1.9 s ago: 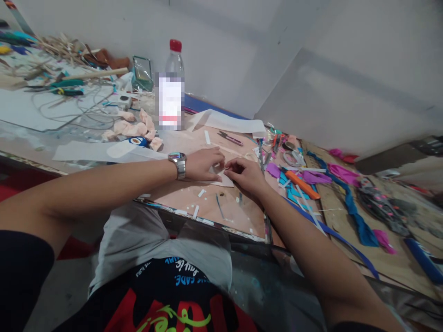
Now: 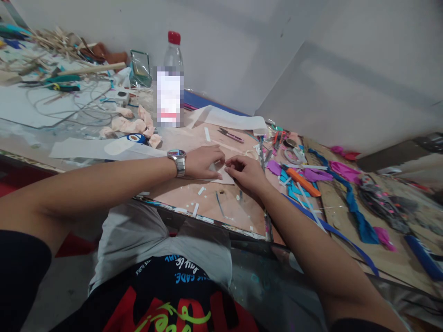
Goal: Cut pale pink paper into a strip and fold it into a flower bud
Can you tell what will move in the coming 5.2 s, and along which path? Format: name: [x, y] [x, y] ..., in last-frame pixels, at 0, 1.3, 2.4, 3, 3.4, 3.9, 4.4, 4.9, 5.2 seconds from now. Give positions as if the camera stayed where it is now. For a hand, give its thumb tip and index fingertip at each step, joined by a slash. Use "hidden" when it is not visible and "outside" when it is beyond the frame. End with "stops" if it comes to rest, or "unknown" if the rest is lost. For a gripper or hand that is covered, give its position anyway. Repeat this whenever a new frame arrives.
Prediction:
left hand: [222, 179]/[222, 167] [222, 176]/[223, 161] [220, 170]/[221, 165] [222, 170]/[223, 166] [222, 170]/[222, 166] [222, 171]/[219, 167] [222, 171]/[220, 165] [218, 176]/[225, 165] [218, 176]/[223, 170]

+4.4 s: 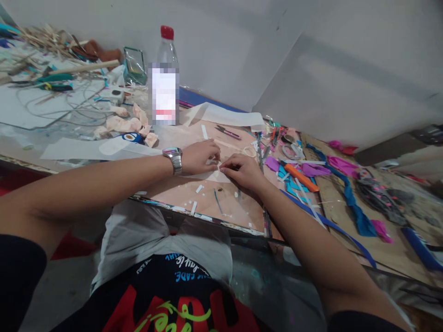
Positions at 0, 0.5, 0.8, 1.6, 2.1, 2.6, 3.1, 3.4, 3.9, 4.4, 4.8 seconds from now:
left hand: [219, 168]/[218, 163] [216, 173]/[223, 163] [216, 174]/[221, 168] [216, 174]/[222, 169] [219, 168]/[222, 169] [220, 167]/[222, 170] [219, 166]/[221, 169] [219, 166]/[219, 168] [220, 167]/[219, 163] [216, 163]/[219, 164] [217, 158]/[219, 159]
right hand: [221, 169]/[219, 168] [225, 169]/[219, 169] [229, 169]/[220, 169] [232, 166]/[223, 167] [234, 166]/[228, 171] [232, 165]/[223, 166] [234, 164]/[226, 164] [226, 167]/[223, 163] [222, 167]/[222, 164] [221, 169]/[221, 167] [221, 168]/[223, 169]

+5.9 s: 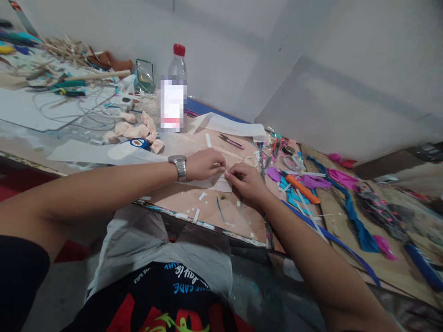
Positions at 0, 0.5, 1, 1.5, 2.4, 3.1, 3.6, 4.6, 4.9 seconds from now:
left hand: [225, 169]/[223, 170] [222, 169]/[222, 170] [219, 171]/[225, 166] [222, 178]/[221, 177] stops
right hand: [226, 173]/[229, 181] [225, 175]/[229, 181] [224, 175]/[229, 178] [225, 177]/[227, 177] [225, 178]/[223, 168] [228, 173]/[223, 171] stops

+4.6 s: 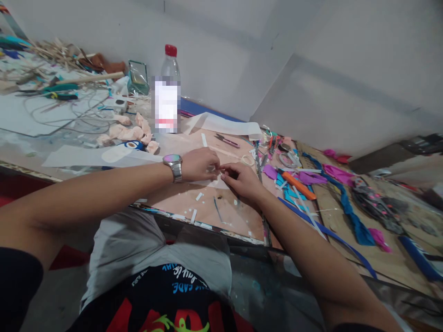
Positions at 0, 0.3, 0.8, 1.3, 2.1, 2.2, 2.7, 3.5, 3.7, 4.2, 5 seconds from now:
right hand: [222, 176]/[218, 169] [222, 177]/[219, 172] [222, 177]/[218, 173] [222, 177]/[218, 175] [225, 175]/[217, 174] [225, 176]/[217, 173] [226, 176]/[217, 175] [228, 176]/[220, 181] [232, 176]/[220, 177] stops

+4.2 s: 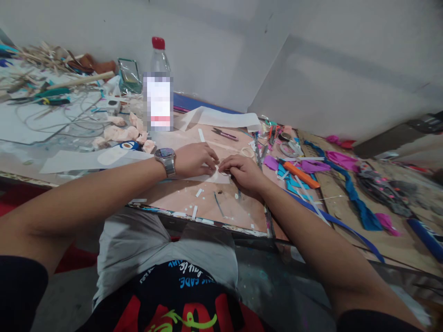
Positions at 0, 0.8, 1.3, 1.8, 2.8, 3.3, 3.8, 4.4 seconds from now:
left hand: [215, 172]/[216, 174] [214, 172]/[214, 172] [213, 171]/[211, 169] [213, 171]/[212, 165] [215, 171]/[217, 171] [214, 171]/[214, 171] stops
right hand: [231, 169]/[219, 172] [230, 169]/[219, 173] [229, 170]/[221, 170] [224, 171]/[219, 170] [226, 168]/[217, 172] [223, 171]/[217, 168] [230, 171]/[227, 176] [232, 169]/[229, 177]

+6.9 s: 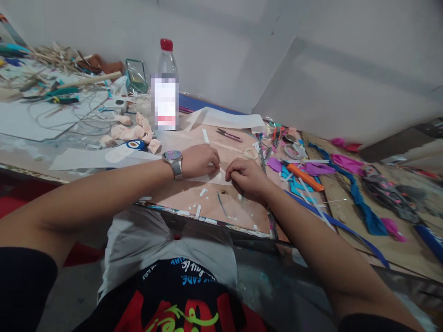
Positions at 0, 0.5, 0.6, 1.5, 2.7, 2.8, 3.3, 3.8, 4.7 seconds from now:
left hand: [216, 168]/[217, 170] [215, 167]/[218, 169] [214, 166]/[218, 170] [216, 165]/[219, 168] [217, 161]/[225, 159] [217, 160]/[226, 156] [220, 167]/[229, 160] [219, 166]/[229, 161] [223, 161]/[220, 164]
right hand: [233, 175]/[225, 179] [233, 176]/[226, 181] [234, 174]/[227, 178] [226, 172]/[222, 169] [226, 166]/[223, 161] [224, 169]/[222, 161] [224, 171]/[223, 165] [225, 169]/[224, 165] [225, 168]/[224, 159]

